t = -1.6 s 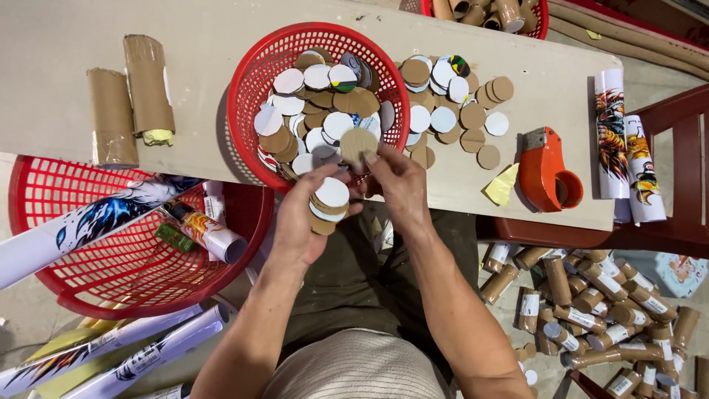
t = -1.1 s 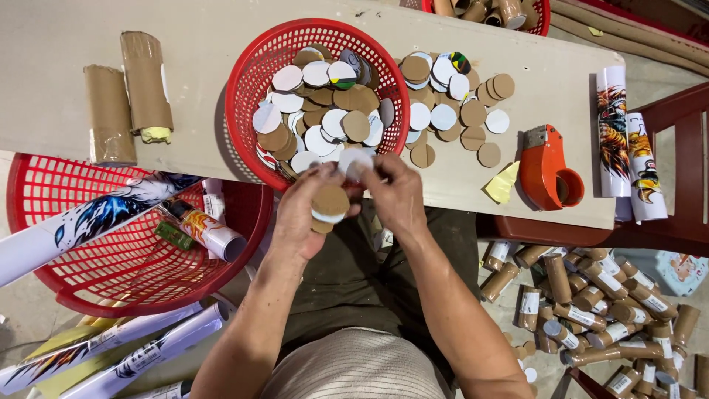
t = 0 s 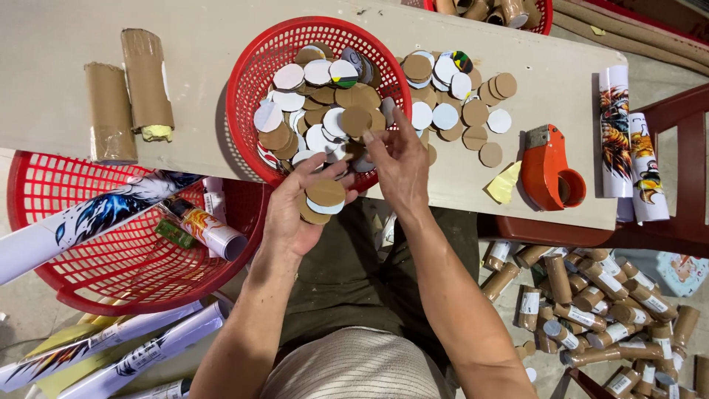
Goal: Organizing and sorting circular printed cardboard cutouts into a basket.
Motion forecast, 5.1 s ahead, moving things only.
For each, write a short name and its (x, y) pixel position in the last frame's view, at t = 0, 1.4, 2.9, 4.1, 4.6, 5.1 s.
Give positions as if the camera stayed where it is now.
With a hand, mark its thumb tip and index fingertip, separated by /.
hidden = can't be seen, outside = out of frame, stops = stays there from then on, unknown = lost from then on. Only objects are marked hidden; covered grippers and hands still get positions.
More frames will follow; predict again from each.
stack of cardboard discs: hidden hidden hidden (409, 136) (412, 144) (416, 151)
left hand: (309, 172)/(327, 156) (306, 154)/(342, 153) (400, 199)/(388, 192) (402, 146)/(383, 123) (408, 157)/(398, 129) (408, 163)/(411, 142)
right hand: (368, 135)/(389, 111) (365, 151)/(367, 152) (437, 129)/(459, 137) (412, 158)/(432, 111) (416, 165)/(428, 128) (420, 166)/(425, 136)

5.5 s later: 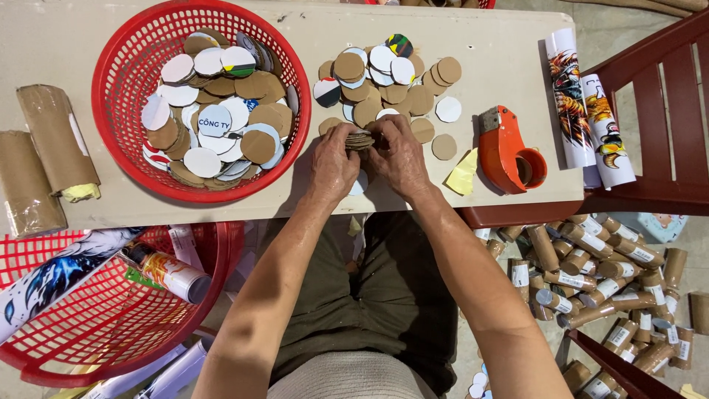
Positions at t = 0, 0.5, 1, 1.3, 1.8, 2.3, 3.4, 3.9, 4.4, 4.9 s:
stack of cardboard discs: (359, 141) (354, 139) (298, 242) (302, 260) (294, 254) (289, 231) (262, 230) (264, 230) (264, 239) (263, 236)
brown cardboard disc: hidden (389, 133) (371, 158) (296, 145) (231, 155) stops
white cardboard disc: hidden hidden hidden hidden hidden hidden (269, 207) (262, 148) (231, 120) (231, 120)
left hand: (353, 153)/(355, 131) (363, 148)/(355, 129) (292, 233)/(305, 219) (295, 250)/(310, 239) (290, 244)/(303, 233) (281, 208)/(295, 197) (258, 206)/(269, 200) (254, 208)/(271, 206) (241, 202)/(270, 214) (241, 203)/(270, 210)
right hand: (368, 150)/(370, 127) (388, 141)/(403, 106) (383, 135)/(383, 142) (293, 114)/(310, 135) (277, 119)/(292, 106) (302, 210)/(307, 223) (276, 210)/(287, 210) (288, 145)/(280, 171) (274, 192)/(280, 204) (265, 199)/(269, 197)

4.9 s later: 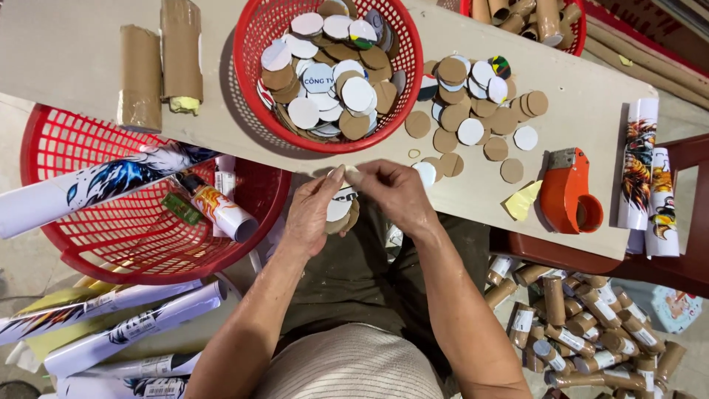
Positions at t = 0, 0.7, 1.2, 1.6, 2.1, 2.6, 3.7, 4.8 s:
stack of cardboard discs: (340, 208) (341, 207) (344, 194) (337, 211) (345, 193) hidden hidden hidden
small stack of cardboard discs: hidden hidden hidden hidden hidden (429, 174) (395, 212) (330, 208)
white cardboard disc: hidden (349, 188) (366, 114) (324, 87) hidden hidden hidden hidden
left hand: (333, 172)/(351, 187) (346, 182)/(347, 177) (345, 187)/(347, 173) (336, 172)/(346, 176) (335, 178)/(331, 150) (367, 147)/(363, 122) (394, 204)/(400, 197) (327, 186)/(342, 193)
right hand: (354, 175)/(353, 175) (356, 192)/(353, 187) (381, 129)/(378, 118) (354, 175)/(352, 176) (399, 150)/(397, 138) (411, 187)/(464, 166) (393, 228)/(407, 204) (361, 175)/(363, 184)

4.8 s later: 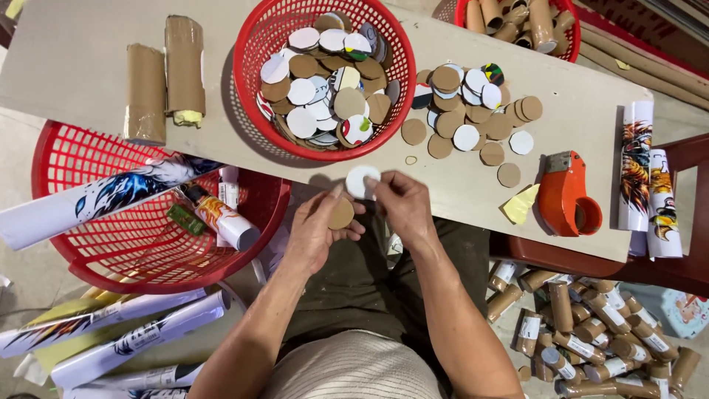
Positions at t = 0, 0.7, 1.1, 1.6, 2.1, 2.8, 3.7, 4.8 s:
stack of cardboard discs: hidden hidden (513, 180) (502, 168) (511, 168) (475, 157) (493, 186) (406, 243)
white cardboard disc: (363, 182) (374, 137) stops
left hand: (336, 191)/(350, 198) (346, 106)/(313, 65) (434, 182)/(420, 154) (426, 157)/(427, 122) (433, 161)/(436, 146) (455, 165)/(440, 157) (451, 162)/(452, 147) (402, 232)/(414, 234)
right hand: (369, 181)/(371, 189) (447, 206)/(454, 196) (508, 183)/(527, 183) (503, 171)/(533, 156) (510, 169)/(530, 158) (473, 163)/(489, 137) (487, 192)/(508, 171) (401, 256)/(424, 227)

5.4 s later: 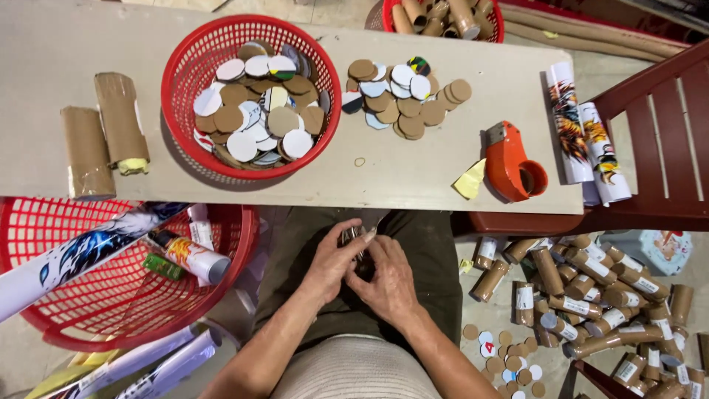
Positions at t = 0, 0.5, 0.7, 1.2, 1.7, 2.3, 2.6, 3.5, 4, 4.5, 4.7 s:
stack of cardboard discs: (354, 239) (340, 244) (333, 241) (312, 228) (295, 227) (292, 226) (292, 222) (293, 218) (287, 217) (286, 223) (291, 216)
pale blue cardboard disc: hidden hidden hidden hidden (288, 222) (302, 211) (303, 172) (243, 94) stops
left hand: (366, 236)/(361, 222) (347, 237)/(354, 227) (344, 230)/(350, 224) (313, 221)/(327, 212) (294, 209)/(311, 205) (303, 215)/(309, 207) (287, 209)/(304, 198) (292, 211)/(304, 204) (283, 208)/(299, 199) (276, 209)/(297, 198) (284, 207)/(303, 201)
right hand: (350, 270)/(364, 242) (357, 250)/(364, 225) (357, 240)/(359, 229) (334, 144)/(327, 137) (330, 192)/(334, 206) (318, 208)/(320, 200) (323, 160)/(328, 176) (313, 171)/(314, 162) (313, 137)/(307, 144) (310, 156)/(313, 172) (305, 144)/(303, 142)

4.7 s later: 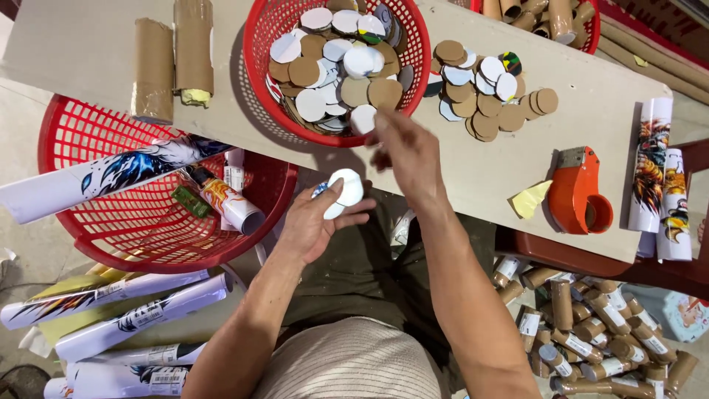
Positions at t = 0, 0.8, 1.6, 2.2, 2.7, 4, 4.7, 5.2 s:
bunch of brown cardboard discs: hidden hidden (491, 119) (493, 132) (494, 135) (471, 158) (471, 144) (467, 130)
left hand: (336, 182)/(354, 179) (343, 122)/(335, 95) (363, 141)/(353, 102) (410, 245)/(404, 229) (409, 236)/(405, 219) (410, 238)/(404, 218) (409, 238)/(404, 217) (420, 232)/(415, 212)
right hand: (379, 122)/(373, 118) (406, 164)/(404, 153) (463, 130)/(520, 94) (463, 150)/(489, 126) (474, 142)/(518, 135) (464, 167)/(486, 155) (463, 152)/(502, 132) (454, 138)/(484, 127)

